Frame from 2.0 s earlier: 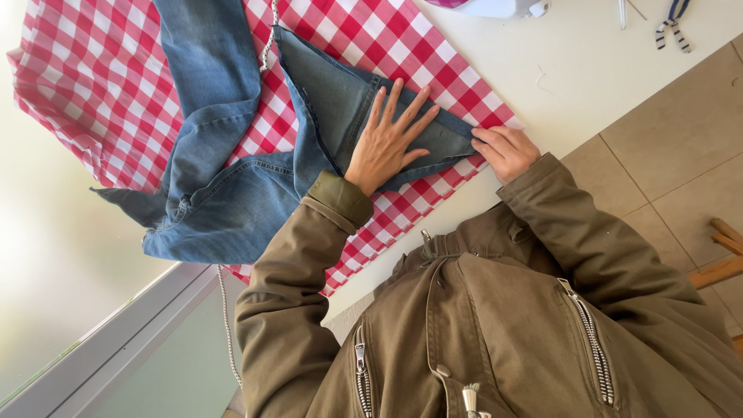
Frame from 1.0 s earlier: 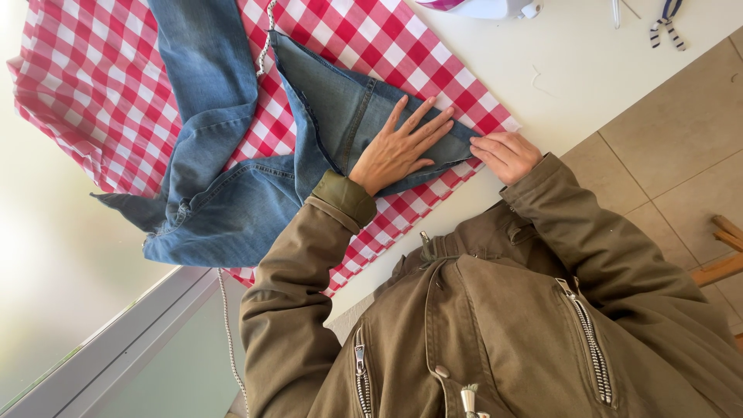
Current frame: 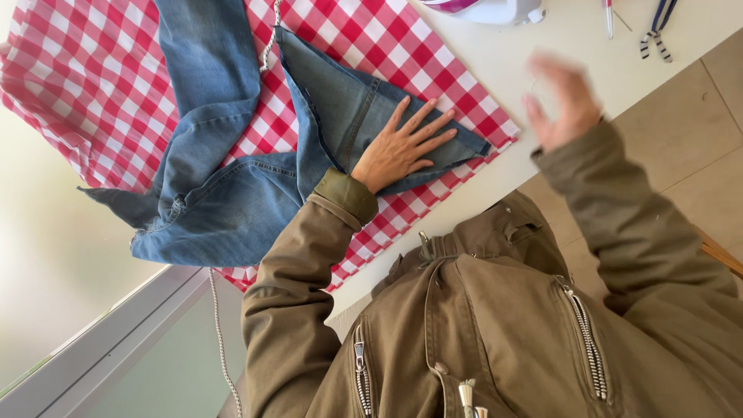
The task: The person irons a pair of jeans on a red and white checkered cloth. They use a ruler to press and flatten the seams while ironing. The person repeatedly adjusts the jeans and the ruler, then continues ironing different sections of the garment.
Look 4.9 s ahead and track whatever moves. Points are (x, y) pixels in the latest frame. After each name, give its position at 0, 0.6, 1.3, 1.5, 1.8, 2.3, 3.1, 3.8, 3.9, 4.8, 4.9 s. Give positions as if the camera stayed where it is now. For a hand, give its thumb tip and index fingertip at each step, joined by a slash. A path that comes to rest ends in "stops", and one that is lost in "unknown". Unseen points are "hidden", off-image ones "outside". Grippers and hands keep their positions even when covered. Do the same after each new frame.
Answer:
white and magenta steam iron: (490, 9) (522, 27) (514, 134) (506, 131) (490, 125) (468, 117) (452, 110) stops
blue denim jeans: (313, 149) (313, 149) (313, 149) (313, 149) (311, 144) (309, 143) (297, 153) (313, 150) (316, 149) (305, 153) (305, 152)
left hand: (435, 175)/(459, 133) (439, 175)/(460, 132) (434, 163)/(435, 124) (428, 160)/(429, 130) (378, 83)/(369, 99) (370, 78)/(366, 82) (332, 49)/(331, 72) (325, 50)/(327, 68) (325, 56)/(330, 70) (364, 76)/(361, 86) (365, 78)/(361, 85)
right hand: (518, 107)/(525, 76) (525, 29)/outside (514, 155)/(526, 128) (504, 152)/(516, 123) (488, 144)/(503, 118) (466, 133)/(483, 106) (450, 127)/(465, 101) stops

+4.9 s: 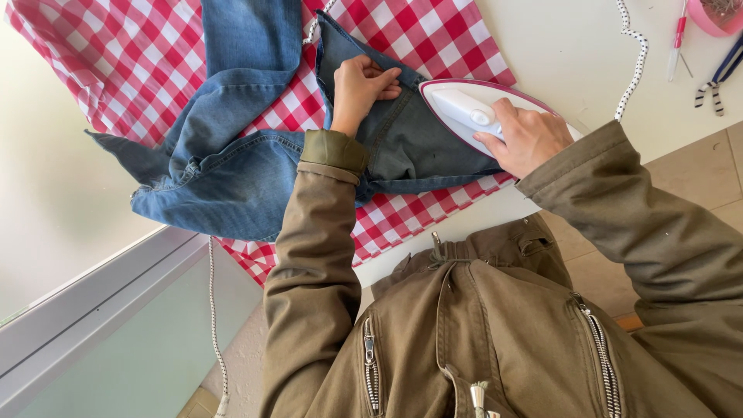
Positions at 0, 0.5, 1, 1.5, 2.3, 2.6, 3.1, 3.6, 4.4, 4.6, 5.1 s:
white and magenta steam iron: (485, 116) (469, 106) (466, 105) (469, 101) (475, 105) (464, 98) (437, 77) (426, 67) (404, 55) (396, 47) (387, 43)
blue denim jeans: (323, 134) (326, 135) (342, 142) (336, 141) (341, 145) (344, 143) (341, 142) (342, 141) stops
left hand: (396, 68)/(390, 74) (383, 49)/(374, 63) (332, 10)/(324, 13) (332, 32)/(336, 32) (364, 69)/(368, 60) (363, 69)/(371, 52) (352, 63)/(361, 45) (336, 50)/(339, 38) (327, 48)/(331, 31) (331, 60)/(333, 45) (322, 72)/(325, 64)
right hand: (478, 136)/(500, 111) (462, 125)/(484, 100) (460, 123)/(481, 99) (462, 121)/(485, 98) (468, 123)/(490, 97) (456, 116)/(480, 92) (431, 95)/(453, 66) (419, 85)/(441, 51) (394, 71)/(414, 38) (388, 63)/(407, 29) (377, 57)/(393, 23)

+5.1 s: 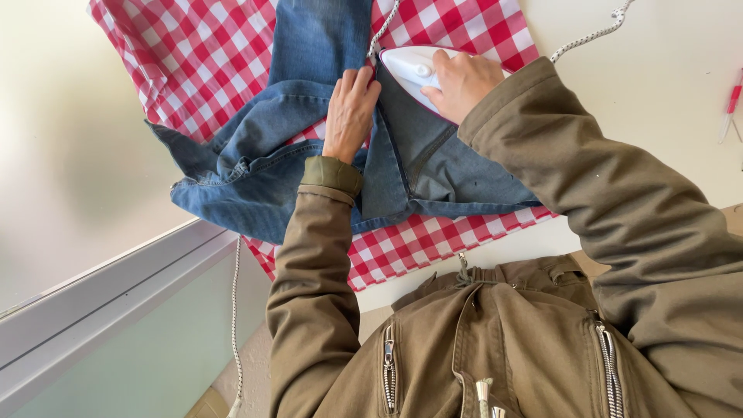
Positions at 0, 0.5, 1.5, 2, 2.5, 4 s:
white and magenta steam iron: (434, 77) (444, 80) (479, 105) (478, 104) (481, 104) (491, 108)
left hand: (368, 94)/(372, 88) (364, 93)/(372, 81) (375, 89)/(381, 75) (411, 74)/(389, 44) stops
right hand: (423, 88)/(443, 60) (432, 91)/(450, 61) (470, 116)/(491, 88) (470, 115)/(491, 88) (473, 115)/(495, 86) (495, 113)/(512, 87)

